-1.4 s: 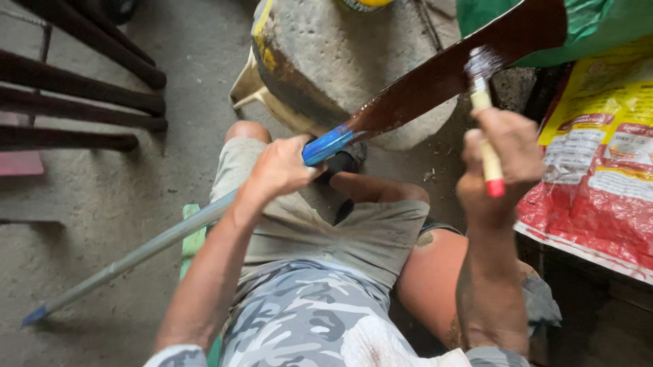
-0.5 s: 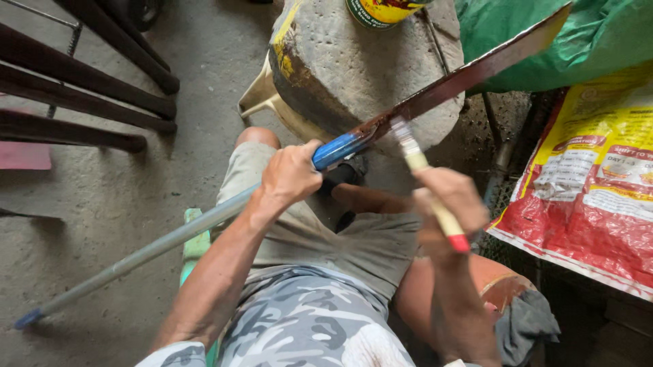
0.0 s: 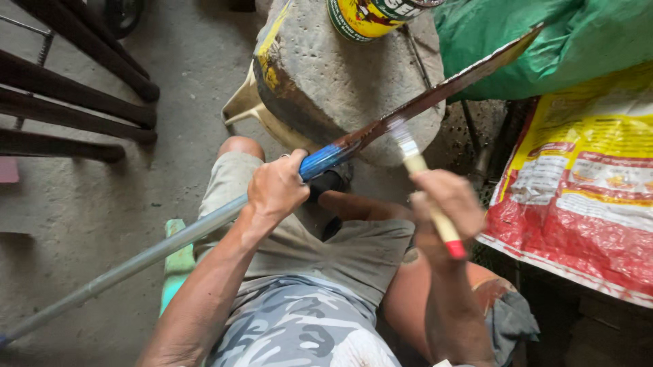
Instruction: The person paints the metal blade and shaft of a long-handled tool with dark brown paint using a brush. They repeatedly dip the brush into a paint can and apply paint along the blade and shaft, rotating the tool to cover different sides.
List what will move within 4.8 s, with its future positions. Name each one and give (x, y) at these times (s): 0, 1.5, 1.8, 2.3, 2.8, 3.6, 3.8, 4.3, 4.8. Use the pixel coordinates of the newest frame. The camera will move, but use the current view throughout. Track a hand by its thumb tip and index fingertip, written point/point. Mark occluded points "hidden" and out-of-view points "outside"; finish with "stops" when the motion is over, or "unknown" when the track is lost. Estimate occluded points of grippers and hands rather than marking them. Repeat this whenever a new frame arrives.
paintbrush with red-tipped cream handle: (423, 183) (487, 136) (491, 118) (372, 198) (372, 212) (410, 186) (374, 189) (420, 171) (416, 175)
right hand: (422, 187)/(424, 173) (482, 132)/(487, 115) (480, 123)/(482, 107) (369, 207)/(368, 186) (360, 218)/(358, 203) (399, 194)/(402, 178) (369, 203)/(371, 187) (406, 181)/(409, 166) (404, 176)/(407, 162)

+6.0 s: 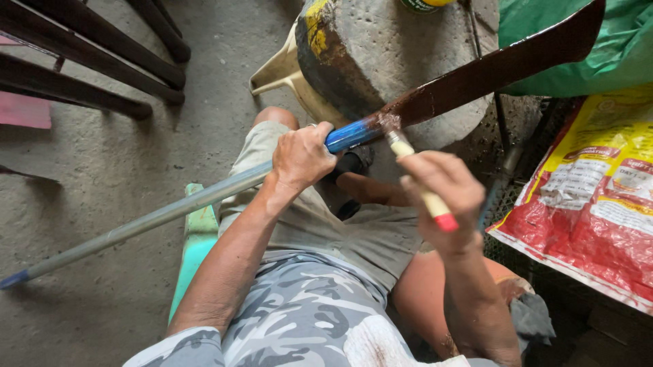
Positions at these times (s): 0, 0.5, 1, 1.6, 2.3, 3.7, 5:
long-handled blade tool with metal shaft: (331, 142) (321, 146) (355, 138) (364, 127) (365, 128) (364, 125) (368, 122)
paintbrush with red-tipped cream handle: (414, 169) (427, 187) (522, 183) (488, 139) (470, 150) (469, 163) (510, 120)
left hand: (341, 147)/(329, 138) (298, 160)/(299, 143) (334, 153)/(336, 143) (355, 140)/(346, 135) (359, 141)/(356, 133) (355, 142)/(353, 133) (361, 141)/(349, 120)
right hand: (409, 174)/(410, 156) (422, 187)/(427, 173) (519, 188)/(521, 171) (476, 147)/(484, 137) (458, 157)/(466, 142) (457, 167)/(465, 154) (488, 129)/(492, 115)

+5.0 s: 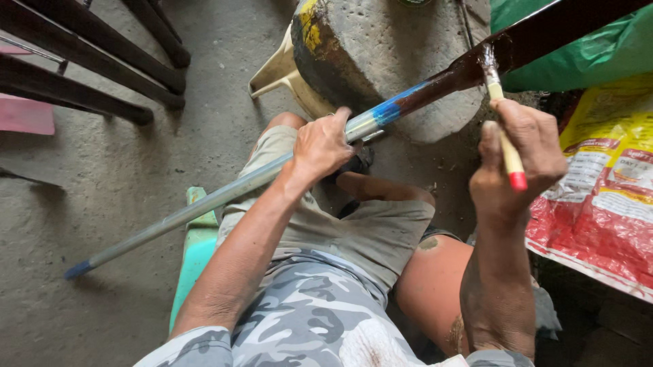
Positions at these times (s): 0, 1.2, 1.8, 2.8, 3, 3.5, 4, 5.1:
paintbrush with red-tipped cream handle: (501, 114) (470, 135) (437, 156) (461, 135) (419, 164) (459, 134) (491, 117) (436, 153)
left hand: (357, 142)/(344, 122) (348, 140)/(352, 130) (345, 143)/(345, 127) (341, 134)/(342, 128) (341, 134)/(342, 127) (343, 167)/(334, 161) (330, 150)/(340, 132) (328, 144)/(329, 134)
right hand: (479, 124)/(483, 110) (465, 138)/(466, 127) (435, 154)/(434, 139) (441, 141)/(449, 120) (415, 166)/(417, 150) (445, 141)/(449, 124) (479, 122)/(482, 108) (436, 154)/(436, 140)

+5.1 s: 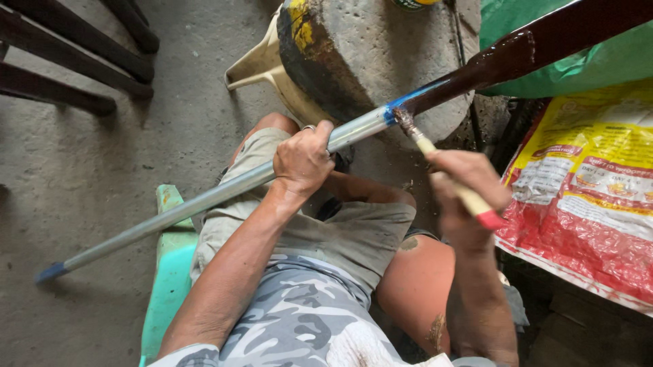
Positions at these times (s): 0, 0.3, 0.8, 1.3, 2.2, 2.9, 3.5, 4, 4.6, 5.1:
paintbrush with red-tipped cream handle: (442, 166) (515, 131) (506, 141) (472, 167) (456, 163) (421, 159) (432, 149) (502, 136) (545, 129) (476, 156)
left hand: (323, 145)/(326, 134) (322, 143)/(323, 134) (338, 150)/(326, 136) (343, 172)/(342, 163) (332, 155)/(329, 143) (325, 147)/(327, 139) (325, 148)/(327, 140) (324, 144)/(324, 139) (335, 163)/(321, 144) (322, 177)/(318, 166)
right hand: (441, 167)/(442, 153) (500, 132)/(509, 121) (498, 154)/(505, 142) (465, 169)/(469, 155) (446, 170)/(453, 157) (418, 168)/(422, 148) (429, 161)/(430, 145) (476, 149)/(483, 135) (523, 135)/(531, 121) (472, 161)/(477, 148)

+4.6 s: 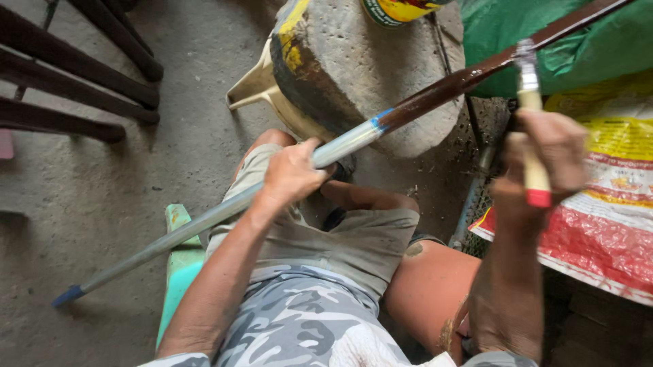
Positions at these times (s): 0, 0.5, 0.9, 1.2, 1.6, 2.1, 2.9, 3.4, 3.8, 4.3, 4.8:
long-handled blade tool with metal shaft: (357, 137) (353, 139) (396, 121) (398, 122) (388, 122) (379, 129) (386, 126) (381, 130) stops
paintbrush with red-tipped cream handle: (532, 120) (466, 152) (525, 146) (468, 146) (519, 125) (432, 159) (544, 120) (526, 144) (551, 110) (593, 126) (597, 126)
left hand: (332, 169)/(318, 152) (321, 185)/(316, 174) (351, 161)/(348, 150) (345, 152)/(345, 148) (340, 151)/(339, 144) (340, 151)/(336, 144) (341, 156)/(338, 134) (344, 157)/(335, 144) (337, 167)/(334, 161) (337, 170)/(332, 167) (334, 162)/(338, 153)
right hand: (510, 127)/(518, 114) (462, 157)/(467, 144) (511, 146)/(520, 136) (451, 155)/(460, 140) (507, 132)/(509, 119) (430, 161)/(427, 144) (534, 119)/(536, 108) (517, 141)/(516, 130) (537, 117)/(543, 99) (570, 120)/(576, 110) (586, 126)/(590, 116)

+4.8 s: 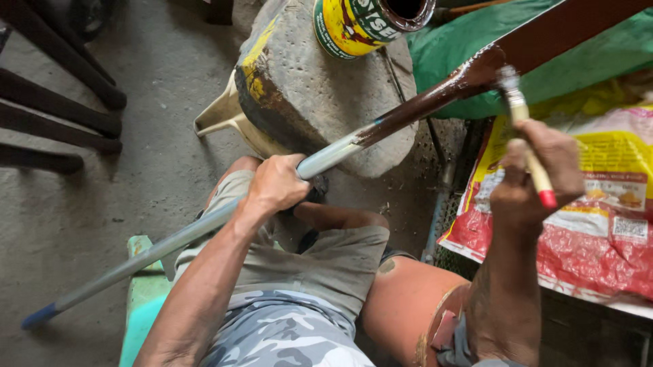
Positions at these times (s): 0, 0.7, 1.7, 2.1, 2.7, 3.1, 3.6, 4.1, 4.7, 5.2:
long-handled blade tool with metal shaft: (347, 146) (358, 134) (359, 136) (355, 134) (352, 137) (349, 139) (349, 142) (349, 146) (349, 139) (345, 138)
paintbrush with red-tipped cream handle: (525, 135) (445, 144) (450, 136) (374, 179) (375, 177) (500, 112) (493, 128) (449, 153) (489, 126) (474, 131)
left hand: (303, 178)/(306, 169) (308, 159)/(306, 158) (310, 166)/(308, 162) (306, 166)/(305, 159) (302, 167)/(301, 162) (303, 167)/(302, 163) (305, 175)/(301, 168) (312, 189)/(305, 187) (300, 176)/(300, 170) (291, 173)/(292, 164)
right hand: (517, 136)/(519, 126) (443, 146)/(449, 135) (448, 141)/(446, 127) (375, 179)/(375, 164) (375, 176)/(376, 161) (481, 120)/(487, 110) (471, 137)/(476, 124) (438, 153)/(444, 138) (468, 131)/(473, 123) (465, 132)/(468, 122)

